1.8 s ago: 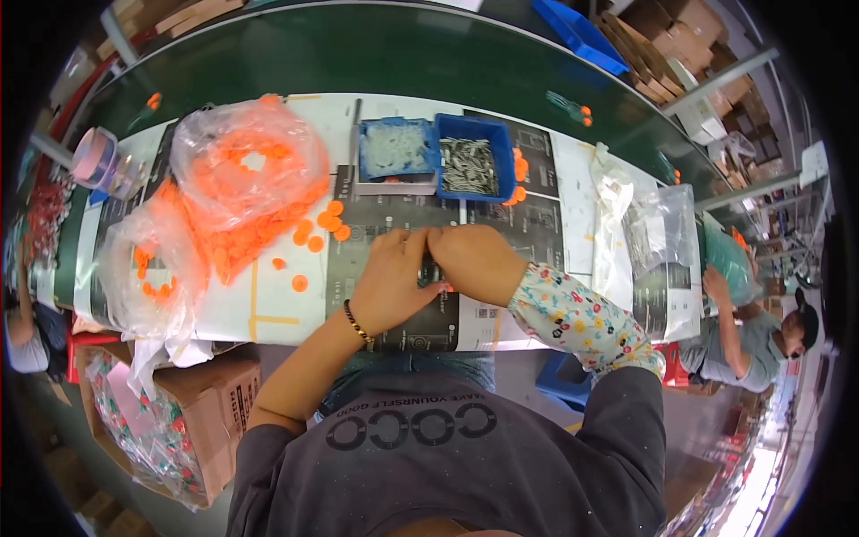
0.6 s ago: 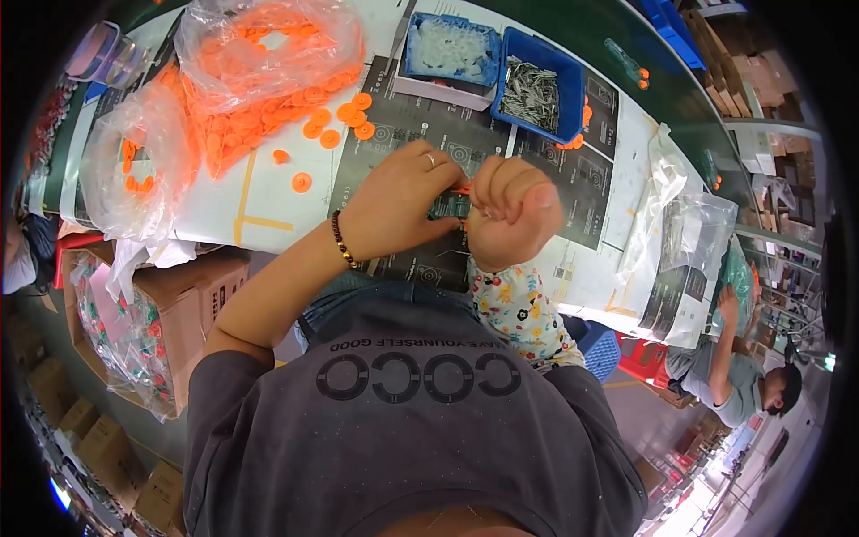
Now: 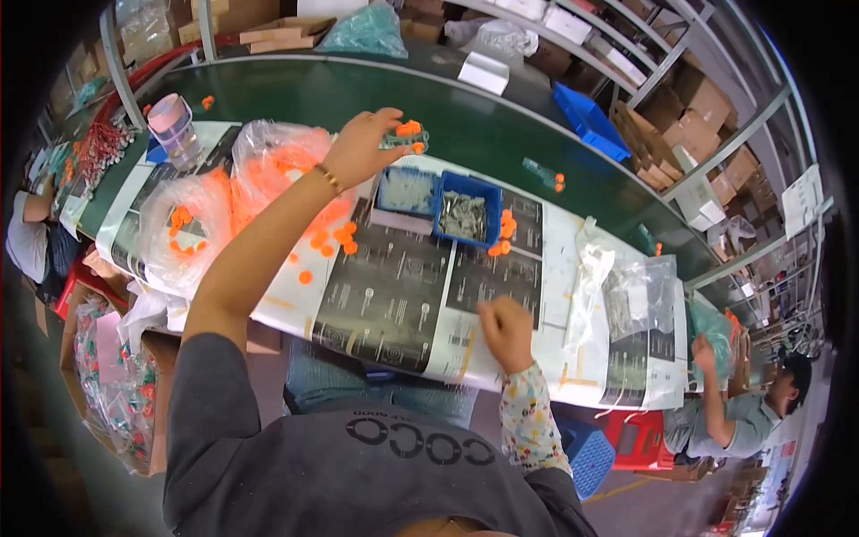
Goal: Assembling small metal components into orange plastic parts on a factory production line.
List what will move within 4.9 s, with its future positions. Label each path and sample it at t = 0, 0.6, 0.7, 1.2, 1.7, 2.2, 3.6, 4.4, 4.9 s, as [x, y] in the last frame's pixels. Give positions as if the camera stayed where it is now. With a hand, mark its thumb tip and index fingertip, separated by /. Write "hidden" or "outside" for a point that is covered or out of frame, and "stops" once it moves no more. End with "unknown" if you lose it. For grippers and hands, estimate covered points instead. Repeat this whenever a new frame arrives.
clear green plastic frame with orange wheels: [404, 137] [369, 133] stops
bag of teal plastic parts: [365, 32] [365, 32] [365, 32] [350, 29] [367, 33] [377, 40] [349, 63] [367, 47] [545, 15]
clear water bottle with pink lid: [174, 132] [174, 132] [174, 132] [174, 132] [174, 132] [203, 109] [176, 145] [189, 128] [189, 128]
left hand: [403, 154]/[399, 118] [423, 151]/[436, 127] [387, 173]/[401, 147] [221, 171]/[219, 173] [279, 83]/[283, 82] [355, 51]/[349, 52] [185, 135]/[165, 111] [129, 129]/[117, 123] [221, 57]/[223, 46]
right hand: [489, 304]/[495, 319] [474, 108]/[473, 111] [450, 80]/[450, 82] [376, 30]/[365, 25] [381, 39]/[373, 34] [422, 51]/[420, 40] [356, 21]/[358, 19] [391, 6]/[399, 1] outside

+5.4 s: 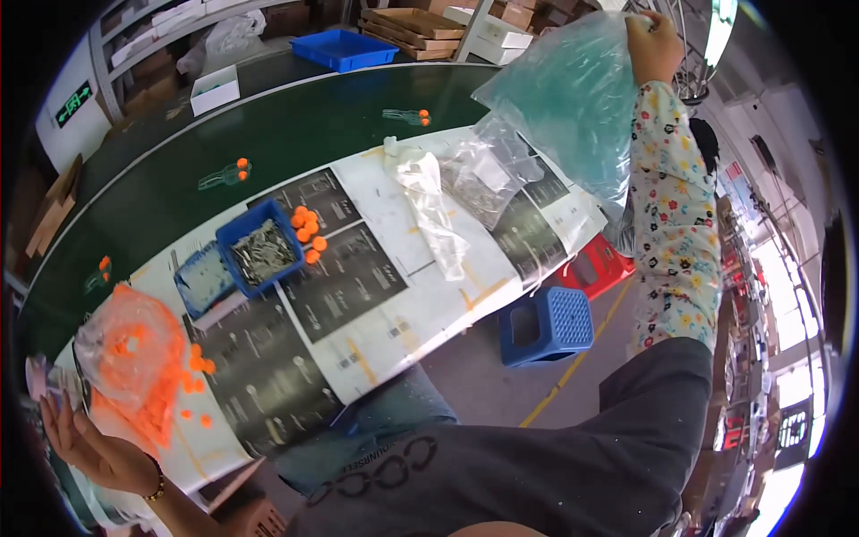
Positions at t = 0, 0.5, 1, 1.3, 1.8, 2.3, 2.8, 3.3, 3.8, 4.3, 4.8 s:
clear green plastic frame with orange wheels: [225, 175] [225, 175] [225, 175] [225, 175] [225, 175] [225, 175] [225, 175] [185, 208] [269, 361] [259, 374] [261, 373]
bag of teal plastic parts: [570, 105] [570, 166] [576, 157] stops
left hand: [70, 417]/[57, 397] [170, 477]/[161, 447] [208, 410]/[192, 395] [199, 417]/[190, 394] [247, 400]/[221, 386] [244, 410]/[220, 401] [185, 337]/[168, 310] [170, 218]/[175, 191] [253, 388]/[246, 345] [251, 405]/[236, 388] [246, 406]/[241, 395]
right hand: [631, 13]/[641, 11] [593, 132]/[601, 127] [515, 191]/[510, 181] [389, 306]/[383, 297] [368, 318]/[363, 311] [321, 336]/[324, 330] [305, 346]/[317, 339] [306, 362]/[316, 352] [299, 352]/[308, 341] [262, 260]/[263, 251] [265, 261]/[262, 257]

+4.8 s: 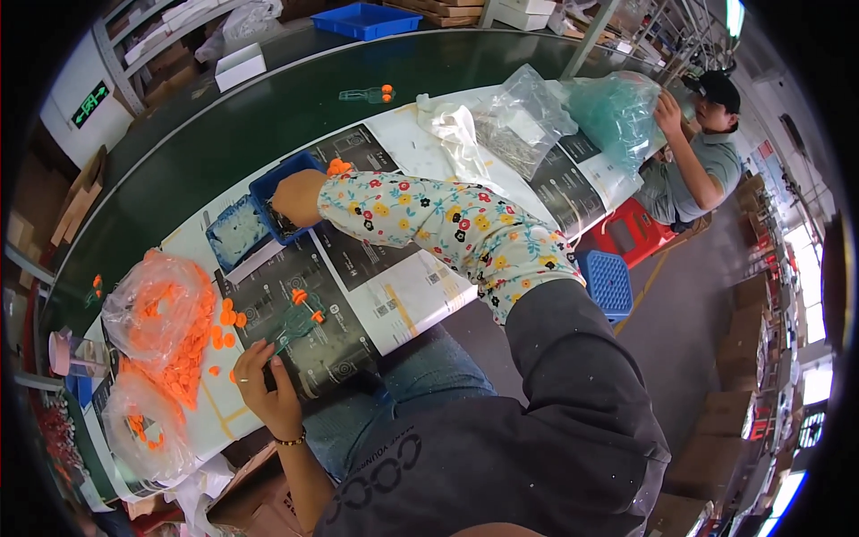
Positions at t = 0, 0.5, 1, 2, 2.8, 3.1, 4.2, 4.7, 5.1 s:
small hand tool with metal shaft: hidden hidden hidden hidden hidden hidden hidden [318, 322] [312, 345]
small metal pin: hidden [284, 254] [300, 332] [262, 241] [248, 259] [274, 242] [267, 242] [268, 339] [264, 348]
orange plastic disc: hidden hidden hidden hidden hidden [257, 282] [234, 276] [260, 343] [261, 353]
left hand: [274, 358]/[270, 347] [271, 356]/[267, 348] [302, 340]/[309, 343] [161, 423]/[154, 421] [203, 377]/[203, 371] [249, 286]/[255, 269] [229, 288]/[237, 270] [247, 353]/[251, 340] [253, 363]/[253, 352]
right hand: [299, 214]/[296, 211] [291, 247]/[291, 244] [310, 332]/[306, 325] [269, 232]/[270, 226] [258, 286]/[265, 278] [284, 240]/[293, 232] [284, 235]/[290, 229] [276, 330]/[276, 328] [271, 346]/[270, 343]

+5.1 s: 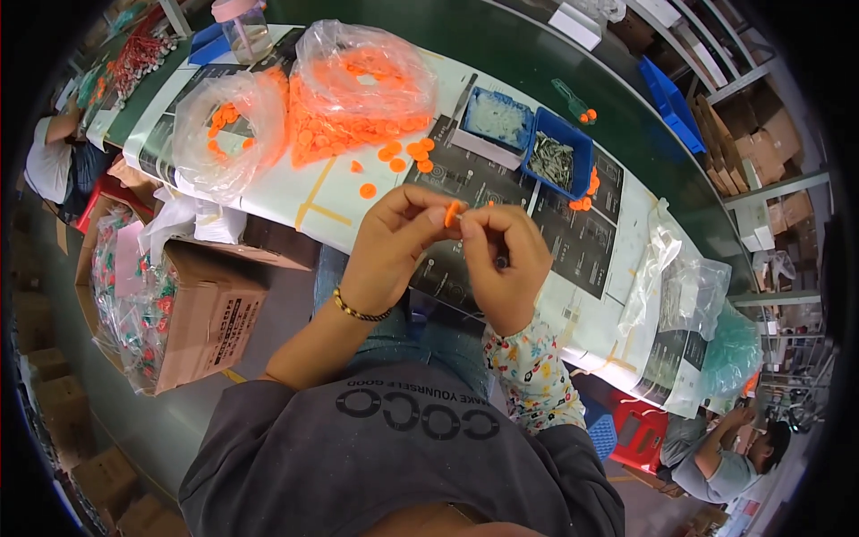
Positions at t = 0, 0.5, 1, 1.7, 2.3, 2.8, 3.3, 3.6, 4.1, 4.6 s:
clear green plastic frame with orange wheels: [455, 219] [455, 219] [455, 219] [455, 219] [455, 219] [455, 219] [474, 227] [470, 230] [473, 237] [474, 240]
small hand tool with metal shaft: [501, 260] hidden hidden [526, 278] [507, 290] hidden hidden hidden [500, 221] [492, 216]
small metal pin: [460, 215] hidden hidden [471, 242] [471, 257] hidden hidden hidden hidden hidden
orange plastic disc: [452, 213] [468, 261] [512, 283] [482, 245] [467, 254] [475, 288] [483, 214] [477, 214] [484, 221] [483, 223]
orange plastic disc: hidden hidden hidden [442, 223] [460, 251] [476, 282] [483, 210] [477, 210] [484, 217] [483, 217]
left hand: [435, 211]/[444, 204] [363, 86]/[361, 82] [374, 93]/[381, 88] [434, 220]/[446, 207] [447, 244]/[456, 236] [470, 292]/[476, 271] [479, 235]/[481, 174] [474, 240]/[478, 186] [471, 249]/[474, 215] [468, 252]/[474, 219]
right hand: [469, 221]/[471, 218] [480, 260]/[478, 259] [518, 279]/[516, 282] [493, 253]/[494, 254] [476, 261]/[484, 255] [485, 300]/[490, 285] [489, 214]/[492, 206] [480, 210]/[484, 206] [539, 176]/[523, 214] [546, 180]/[530, 220]

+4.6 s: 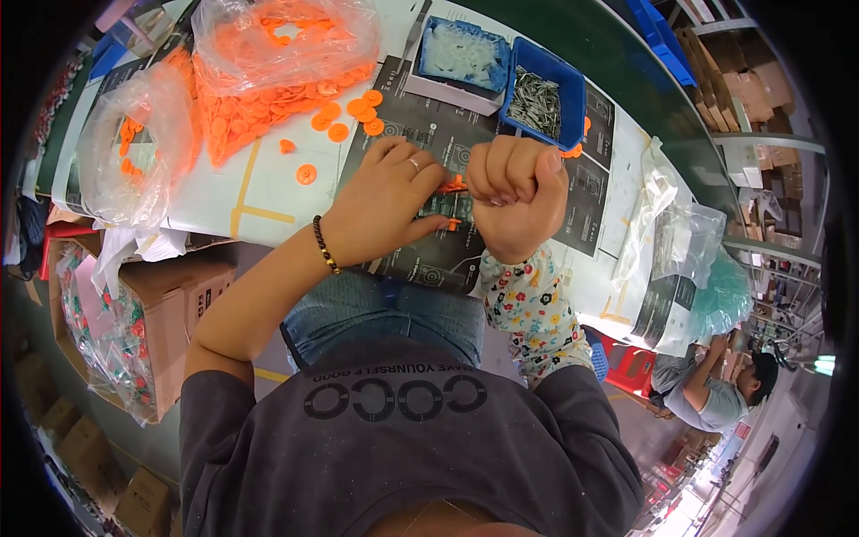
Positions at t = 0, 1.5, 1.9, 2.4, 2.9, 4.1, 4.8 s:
clear green plastic frame with orange wheels: [446, 205] outside outside outside [439, 202] [423, 193] [423, 193]
left hand: [440, 223]/[444, 183] outside outside outside [403, 202]/[421, 172] [177, 145]/[172, 146] [166, 156]/[160, 150]
right hand: [543, 149]/[519, 196] [537, 181]/[544, 196] [561, 159]/[560, 177] [549, 145]/[548, 160] [538, 94]/[540, 84] [536, 99]/[538, 94] [499, 132]/[504, 132]

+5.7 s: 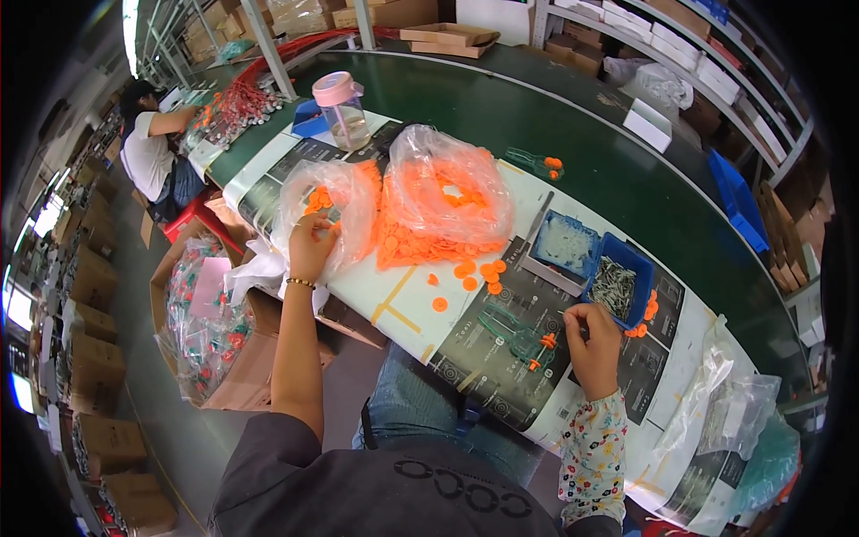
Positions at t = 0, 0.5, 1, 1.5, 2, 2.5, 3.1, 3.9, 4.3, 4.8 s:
small hand tool with metal shaft: hidden hidden hidden [548, 355] [536, 360] hidden hidden [534, 389] [529, 395] [534, 397]
small metal pin: [561, 311] [580, 277] [550, 294] [507, 317] [502, 323] [512, 355] [522, 356] [516, 345] hidden hidden
orange plastic disc: hidden [309, 212] [446, 298] [502, 315] [495, 319] [507, 355] [516, 356] [513, 342] [513, 345] [518, 351]
left hand: [334, 230]/[327, 226] [305, 223]/[305, 215] [438, 299]/[444, 280] [487, 305]/[497, 303] [483, 315]/[493, 311] [450, 185]/[449, 183] [514, 325]/[521, 317] [494, 337]/[497, 332] [497, 351]/[495, 338] [504, 365]/[503, 344]
right hand: [570, 315]/[573, 314] [588, 282]/[591, 282] [556, 244]/[562, 244] [519, 322]/[523, 320] [510, 329]/[515, 326] [520, 356]/[522, 354] [523, 353]/[524, 354] [517, 351]/[524, 351] [514, 353]/[519, 355] [518, 356]/[527, 357]

